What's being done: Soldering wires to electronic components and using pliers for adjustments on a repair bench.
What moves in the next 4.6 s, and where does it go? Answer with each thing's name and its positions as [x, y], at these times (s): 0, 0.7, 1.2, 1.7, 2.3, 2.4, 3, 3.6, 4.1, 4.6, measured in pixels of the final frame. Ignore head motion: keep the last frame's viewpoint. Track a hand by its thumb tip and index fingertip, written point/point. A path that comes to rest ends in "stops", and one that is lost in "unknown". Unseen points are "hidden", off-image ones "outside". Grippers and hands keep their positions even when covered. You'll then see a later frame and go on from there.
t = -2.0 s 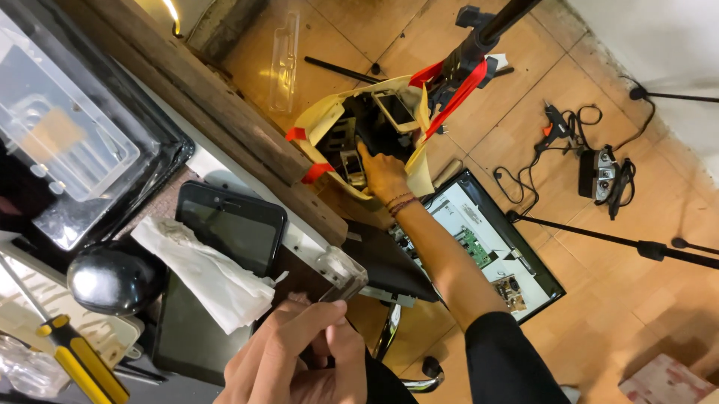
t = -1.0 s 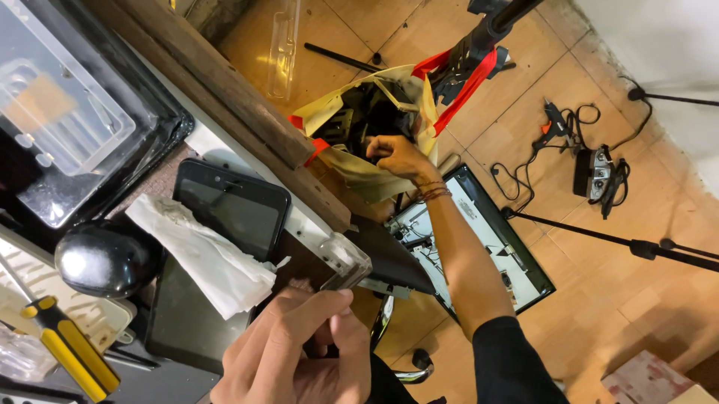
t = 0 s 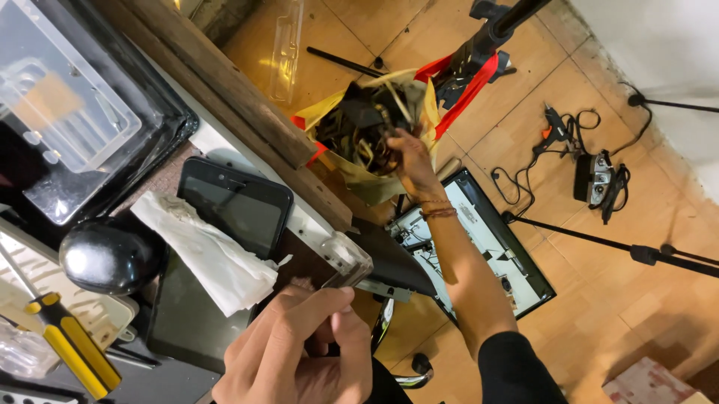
tangle of cables and adapters: [365, 129] [367, 109] [345, 104] [334, 94] [320, 118] stops
left hand: [324, 291]/[351, 295] [319, 299]/[351, 299] [318, 291]/[348, 298] [321, 290]/[353, 296] [321, 288]/[350, 295] [326, 288]/[351, 293] [327, 284]/[351, 288] [322, 292]/[350, 294] [309, 298]/[345, 305] [318, 288]/[344, 302]
right hand: [390, 140]/[384, 134] [369, 119]/[388, 104] [371, 123]/[374, 113] [342, 140]/[345, 109] [370, 167]/[392, 140] [373, 171]/[391, 116] [371, 158]/[385, 106] [368, 165]/[355, 167] [372, 166]/[383, 147] [372, 161]/[387, 159]

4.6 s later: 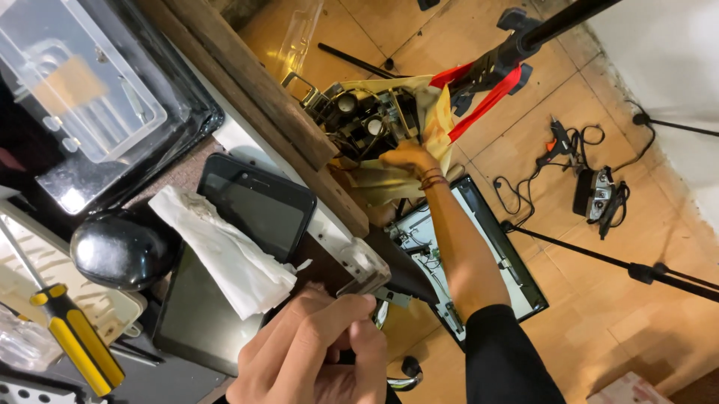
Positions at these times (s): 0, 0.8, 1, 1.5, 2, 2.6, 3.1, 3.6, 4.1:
tangle of cables and adapters: [346, 114] [346, 114] [346, 114] [346, 114] [346, 114] [362, 134] [358, 128] [363, 128] [356, 104]
left hand: [351, 292]/[374, 308] [344, 300]/[368, 317] [339, 300]/[370, 316] [339, 310]/[376, 315] [340, 313]/[376, 314] [368, 289]/[379, 294] [360, 292]/[381, 293] [349, 291]/[377, 296] [340, 294]/[371, 304]
right hand: [382, 161]/[397, 161] [402, 159]/[403, 159] [380, 160]/[412, 147] [379, 159]/[391, 159] [392, 147]/[397, 133] [358, 199]/[371, 166] [389, 173]/[398, 170] [388, 177]/[387, 178] [408, 147]/[405, 142]

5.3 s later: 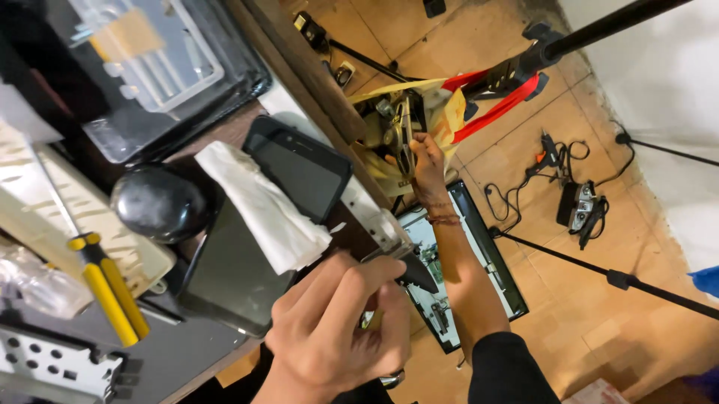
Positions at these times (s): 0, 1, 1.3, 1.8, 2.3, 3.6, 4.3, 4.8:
long rectangular speaker: [404, 137] [468, 107] [413, 62] hidden hidden hidden hidden hidden
black box-shaped component: hidden hidden hidden [388, 93] [388, 93] [388, 148] [396, 152] [370, 100]
left hand: [368, 278]/[396, 278] [375, 273]/[403, 281] [377, 263]/[412, 268] [389, 253]/[418, 261] [390, 266]/[410, 263] [365, 281]/[395, 285] [354, 306]/[376, 307] unknown
right hand: [412, 142]/[409, 145] [486, 121]/[463, 100] [403, 77]/[408, 59] [398, 119]/[391, 115] [389, 179]/[372, 145] [379, 162]/[397, 138] [389, 162]/[408, 140] [376, 133]/[375, 116]

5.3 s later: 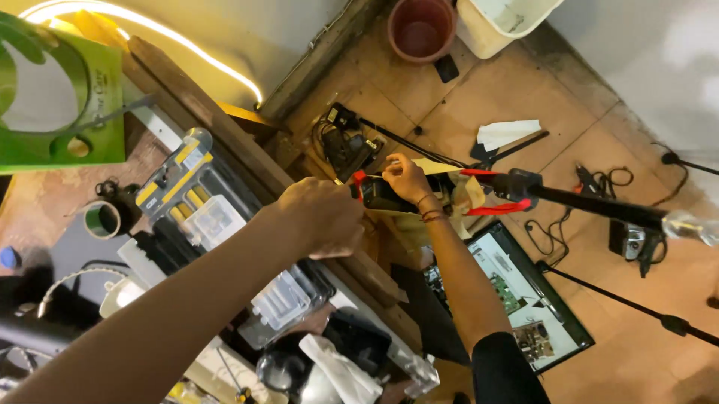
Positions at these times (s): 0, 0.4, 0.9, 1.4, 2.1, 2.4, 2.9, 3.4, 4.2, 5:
small round speaker: hidden hidden hidden hidden [386, 153] [397, 185] outside outside outside outside
right hand: [383, 175]/[386, 160] [374, 161]/[373, 155] [361, 143]/[373, 123] [366, 148]/[370, 137] [382, 156]/[383, 144] [404, 187]/[401, 171] outside/[390, 382] outside outside outside

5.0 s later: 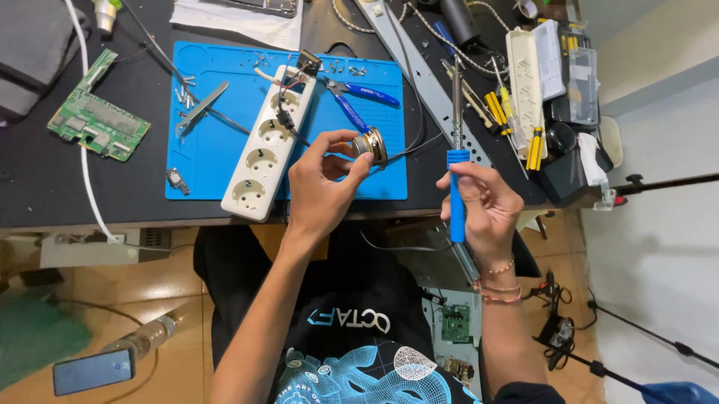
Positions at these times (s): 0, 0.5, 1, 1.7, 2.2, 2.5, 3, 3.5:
blue soldering iron: [458, 159] [458, 153] [459, 138] [467, 130] [434, 109] [425, 90] [432, 108] [429, 107]
small round speaker: [370, 147] [269, 77] [250, 115] [273, 132] [249, 110] [235, 85] [257, 86] [259, 89]
left hand: [368, 156]/[354, 134] [263, 73]/[258, 56] [247, 124]/[242, 99] [285, 146]/[255, 117] [251, 125]/[232, 90] [216, 94]/[239, 63] [248, 95]/[250, 67] [252, 98]/[249, 70]
right hand: [462, 178]/[452, 166] [440, 162]/[441, 142] [441, 134]/[426, 129] [456, 132]/[449, 117] [417, 125]/[418, 110] [415, 101]/[414, 93] [424, 102]/[426, 96] [420, 103]/[422, 98]

